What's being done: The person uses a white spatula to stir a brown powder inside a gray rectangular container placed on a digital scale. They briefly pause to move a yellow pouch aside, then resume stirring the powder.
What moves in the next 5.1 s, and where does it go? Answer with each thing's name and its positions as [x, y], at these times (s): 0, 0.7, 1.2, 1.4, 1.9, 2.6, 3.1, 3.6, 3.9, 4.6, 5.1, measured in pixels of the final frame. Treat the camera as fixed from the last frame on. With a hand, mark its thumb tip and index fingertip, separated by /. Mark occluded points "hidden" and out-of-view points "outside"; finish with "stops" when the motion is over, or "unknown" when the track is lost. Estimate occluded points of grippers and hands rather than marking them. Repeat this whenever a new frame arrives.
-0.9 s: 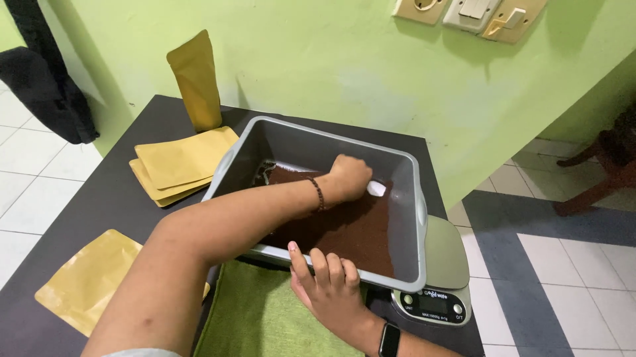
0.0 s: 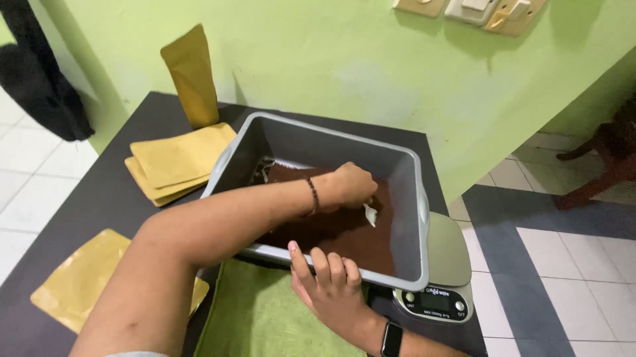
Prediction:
white plastic spatula: [370, 212] [370, 195] [372, 187] [370, 190] [377, 221] [375, 191] [372, 199] [369, 207] [367, 212] [379, 209] [379, 199]
left hand: [369, 196]/[360, 194] [361, 182]/[355, 186] [362, 174]/[359, 181] [359, 175]/[354, 180] [377, 204]/[363, 203] [358, 176]/[356, 185] [340, 167]/[341, 163] [328, 171]/[328, 170] [364, 198]/[358, 193] [379, 205]/[373, 206] [369, 190]/[361, 196]

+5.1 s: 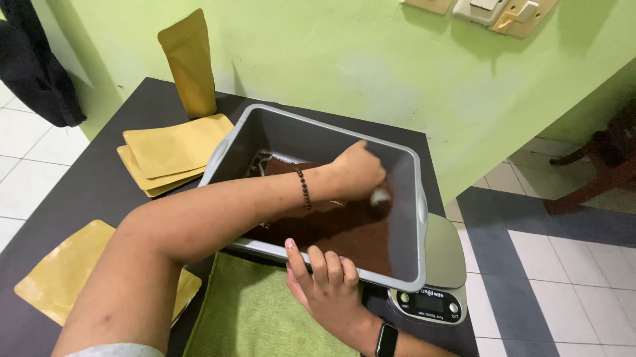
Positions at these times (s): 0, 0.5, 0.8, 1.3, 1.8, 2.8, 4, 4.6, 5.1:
white plastic spatula: [379, 195] [373, 190] [374, 185] [376, 180] [364, 199] [371, 202] [373, 186] [384, 257] [416, 290]
gray rectangular container of brown powder: [318, 194] [316, 198] [315, 198] [320, 198] [320, 201] [322, 199] [323, 203] [327, 205] [334, 236]
left hand: [368, 186]/[360, 191] [362, 178]/[354, 186] [366, 173]/[356, 183] [363, 166]/[357, 180] [372, 200]/[349, 188] [370, 185]/[359, 187] [364, 169]/[358, 179] [389, 242]/[388, 242] [417, 283]/[429, 236]
right hand: [291, 265]/[291, 243] [290, 268]/[290, 245] [290, 266]/[291, 245] [292, 268]/[292, 246] [292, 267]/[293, 245] [292, 267]/[292, 245] [295, 267]/[294, 245] [293, 304]/[305, 265] outside/[321, 343]

